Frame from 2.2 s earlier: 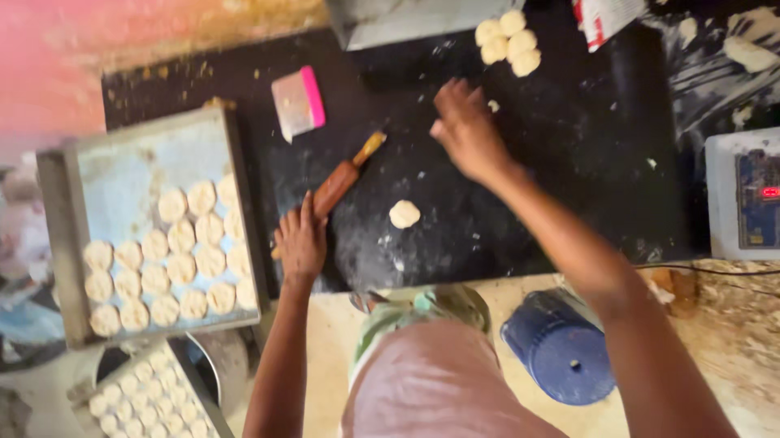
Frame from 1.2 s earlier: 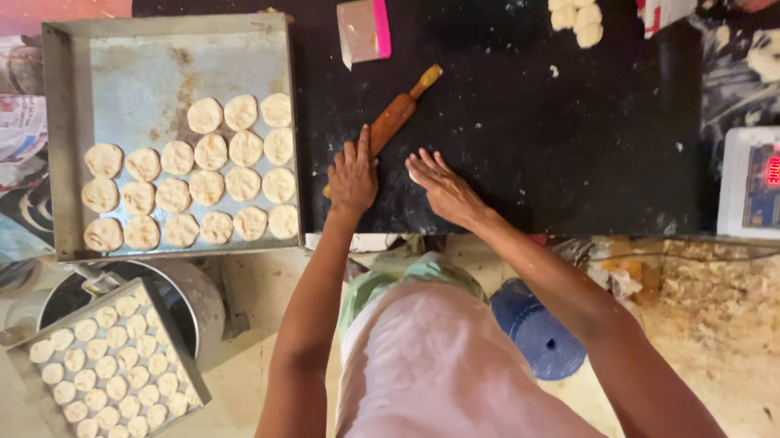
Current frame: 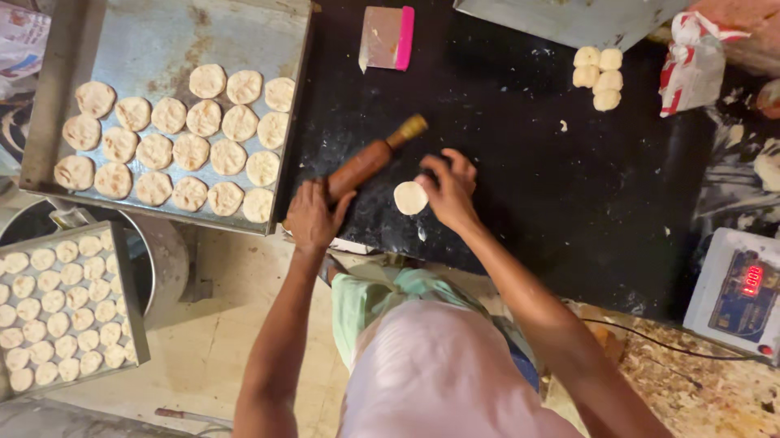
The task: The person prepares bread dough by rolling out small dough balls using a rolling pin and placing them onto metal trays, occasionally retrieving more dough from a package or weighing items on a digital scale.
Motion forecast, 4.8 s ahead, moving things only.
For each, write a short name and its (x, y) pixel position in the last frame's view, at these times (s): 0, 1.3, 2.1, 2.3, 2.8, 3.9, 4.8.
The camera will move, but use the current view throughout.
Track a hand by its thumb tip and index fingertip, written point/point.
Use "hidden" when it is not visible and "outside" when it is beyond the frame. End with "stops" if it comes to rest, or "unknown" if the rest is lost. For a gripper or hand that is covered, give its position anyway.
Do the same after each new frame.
wooden rolling pin: (357, 170) (386, 162) (380, 183) (380, 181) (384, 181) (404, 180) (386, 167)
small dough piece: (411, 197) (194, 85) stops
small dough piece: (585, 77) (585, 77) (585, 77) (585, 77) (585, 77) (585, 77) (463, 189)
left hand: (352, 198)/(324, 180) (368, 196)/(354, 186) unknown
right hand: (425, 186)/(430, 170) (204, 70)/(191, 59) (385, 197)/(406, 164) (384, 196)/(405, 163) (386, 196)/(407, 161) (465, 165)/(485, 149) (459, 204)/(468, 175)

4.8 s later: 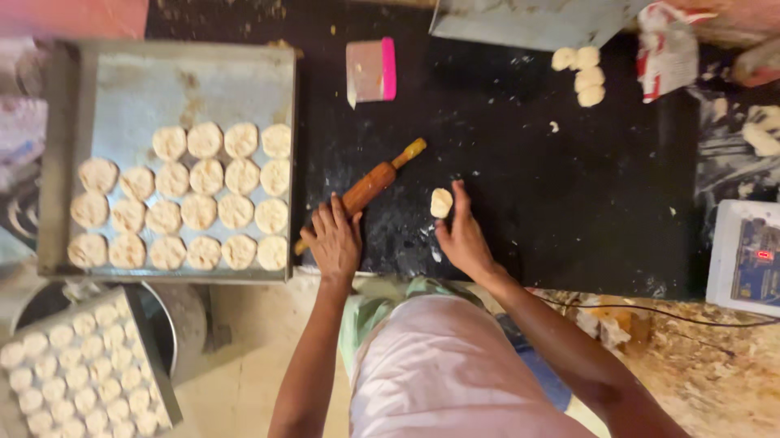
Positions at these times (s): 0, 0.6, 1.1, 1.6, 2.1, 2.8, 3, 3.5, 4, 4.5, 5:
wooden rolling pin: (366, 191) (362, 181) (371, 190) (398, 198) (348, 194) (381, 202) (390, 202) (378, 206) (371, 188) (372, 176) (369, 180)
small dough piece: (441, 202) (422, 188) (422, 205) (417, 217) (410, 214) (127, 136) (148, 133) stops
small dough piece: (590, 95) (590, 95) (590, 95) (590, 95) (590, 95) (590, 95) (590, 95) (590, 95) (590, 95) (486, 140) (405, 212)
small dough piece: (589, 79) (589, 79) (589, 79) (589, 79) (589, 79) (589, 79) (589, 79) (589, 79) (589, 79) (475, 133) (444, 170)
left hand: (358, 214)/(331, 194) (355, 211)/(333, 188) (365, 213)/(342, 190) (389, 209)/(367, 182) (348, 214)/(317, 206) (359, 233)/(358, 208) (367, 233)/(367, 213) (366, 225)/(348, 201) (369, 207)/(343, 191) (372, 202)/(345, 187) (368, 206)/(344, 190)
right hand: (440, 217)/(444, 188) (424, 202)/(417, 184) (396, 246)/(412, 198) (445, 175)/(443, 170) (410, 214)/(410, 207) (119, 121)/(114, 121) (134, 123)/(126, 124) (475, 112)/(484, 133) (569, 105)/(574, 94) (500, 152)/(496, 141) (450, 177)/(441, 163)

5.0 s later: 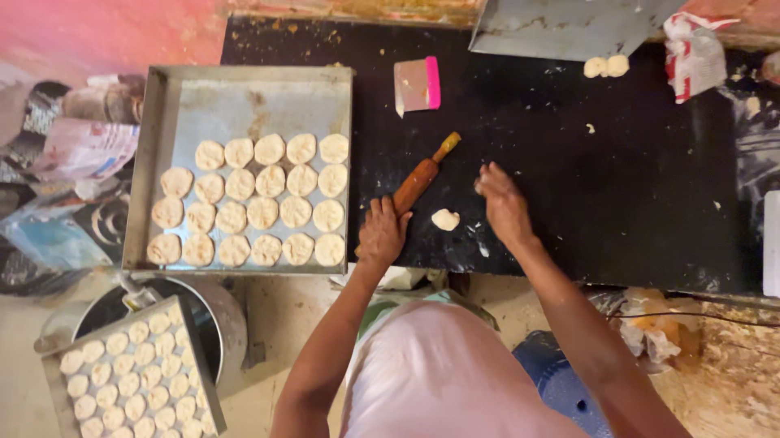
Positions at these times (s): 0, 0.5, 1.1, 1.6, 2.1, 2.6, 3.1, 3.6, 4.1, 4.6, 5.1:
wooden rolling pin: (412, 189) (414, 181) (410, 180) (414, 177) (448, 211) (405, 181) (416, 202) (446, 195) (449, 188) (427, 183) (424, 181)
small dough piece: (446, 219) (446, 219) (481, 195) (467, 194) (470, 202) (461, 194) (342, 195) (198, 136) stops
small dough piece: (485, 178) (525, 135) (530, 144) (530, 144) (530, 144) (530, 144) (530, 144) (530, 144) (530, 144) (517, 139) (473, 181)
left hand: (411, 213)/(387, 198) (415, 208)/(389, 194) (414, 204)/(387, 192) (416, 207)/(391, 190) (445, 222)/(419, 202) (411, 211)/(384, 199) (416, 219)/(395, 204) (426, 224)/(424, 206) (423, 216)/(414, 215) (422, 205)/(399, 187) (420, 204)/(395, 190)
right hand: (493, 183)/(484, 170) (527, 156)/(532, 126) (486, 203)/(485, 172) (464, 228)/(469, 181) (488, 170)/(484, 164) (468, 191)/(471, 178) (346, 189)/(344, 187) (187, 123)/(191, 123) (343, 123)/(362, 143) (531, 154)/(522, 138) (486, 194)/(473, 172)

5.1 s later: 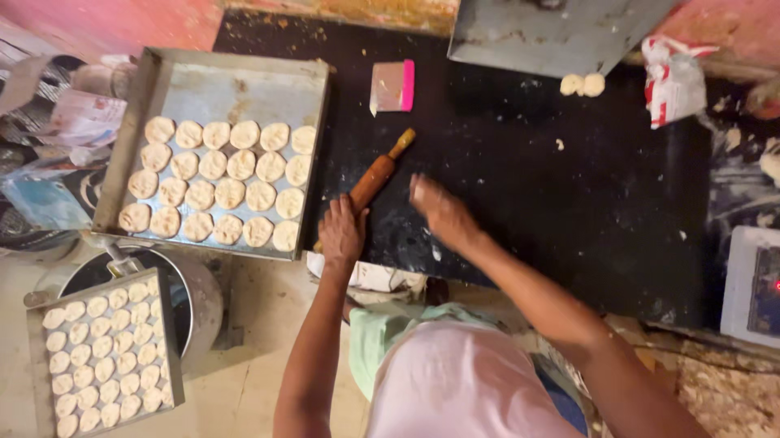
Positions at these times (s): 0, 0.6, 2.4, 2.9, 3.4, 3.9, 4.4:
wooden rolling pin: (369, 185) (395, 201) (398, 216) (406, 209) (395, 204) (389, 195) (385, 183)
small dough piece: (418, 190) (421, 208) hidden (171, 95) stops
small dough piece: (572, 84) (572, 84) (572, 84) (572, 84) (572, 84) (536, 115) (466, 174)
left hand: (363, 207)/(340, 191) (387, 219)/(362, 201) (386, 226)/(385, 217) (387, 228)/(387, 216) (381, 223)/(364, 198) (384, 209)/(360, 191) (379, 208)/(357, 194)
right hand: (426, 202)/(414, 180) (436, 184)/(435, 176) unknown

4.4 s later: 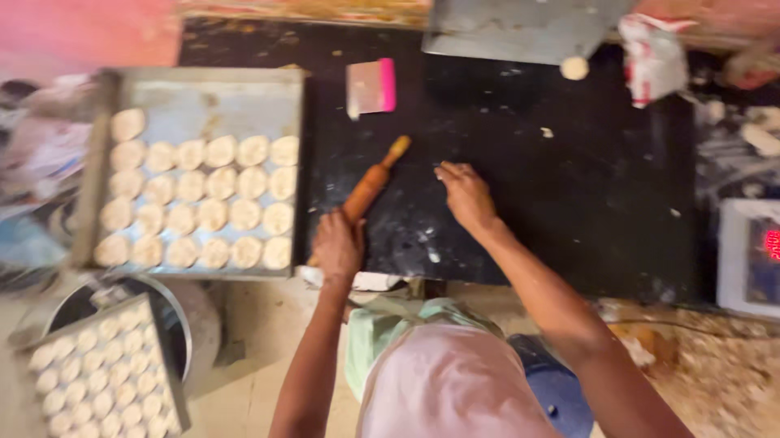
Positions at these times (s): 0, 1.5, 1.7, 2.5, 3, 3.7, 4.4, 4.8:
wooden rolling pin: (363, 195) (410, 222) (375, 201) (394, 216) (403, 217) (415, 218) (387, 217) (384, 206)
small dough piece: (444, 174) (437, 216) (431, 211) hidden hidden hidden hidden hidden
small dough piece: (574, 68) (574, 68) (574, 68) hidden hidden hidden (561, 58) (487, 122)
left hand: (361, 221)/(337, 210) (398, 235)/(378, 203) (378, 226)/(349, 213) (386, 234)/(373, 227) (393, 234)/(385, 226) (397, 243)/(389, 233) (381, 231)/(356, 212) (382, 223)/(354, 207)
right hand: (448, 187)/(435, 172) (452, 200)/(449, 192) (441, 212)/(444, 192) unknown

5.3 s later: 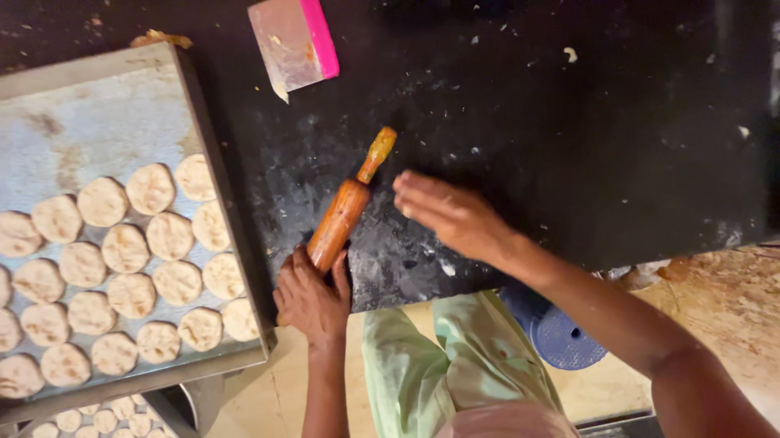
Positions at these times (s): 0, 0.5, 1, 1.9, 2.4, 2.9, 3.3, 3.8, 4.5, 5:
wooden rolling pin: (338, 226) (339, 220) (359, 239) (328, 229) (334, 226) (332, 228) (331, 228) (351, 233) (376, 228) (386, 211)
small dough piece: (414, 198) (394, 245) (401, 264) (386, 251) (395, 250) (401, 256) (405, 255) (175, 275) (10, 207) (25, 211)
left hand: (341, 253)/(297, 243) (345, 256)/(308, 246) (360, 263)/(319, 249) (335, 255)/(296, 250) (335, 256)/(296, 246) (338, 254)/(297, 247) (337, 255)/(295, 248) (351, 260)/(317, 246) (361, 265)/(350, 250) (357, 248)/(345, 250)
right hand: (430, 206)/(411, 187) (408, 238)/(386, 211) (413, 231)/(406, 203) (386, 261)/(378, 226) (393, 255)/(388, 246) (398, 256)/(395, 242) (404, 252)/(401, 243) (182, 256)/(180, 245) (39, 219)/(21, 190) (141, 170)/(185, 184)

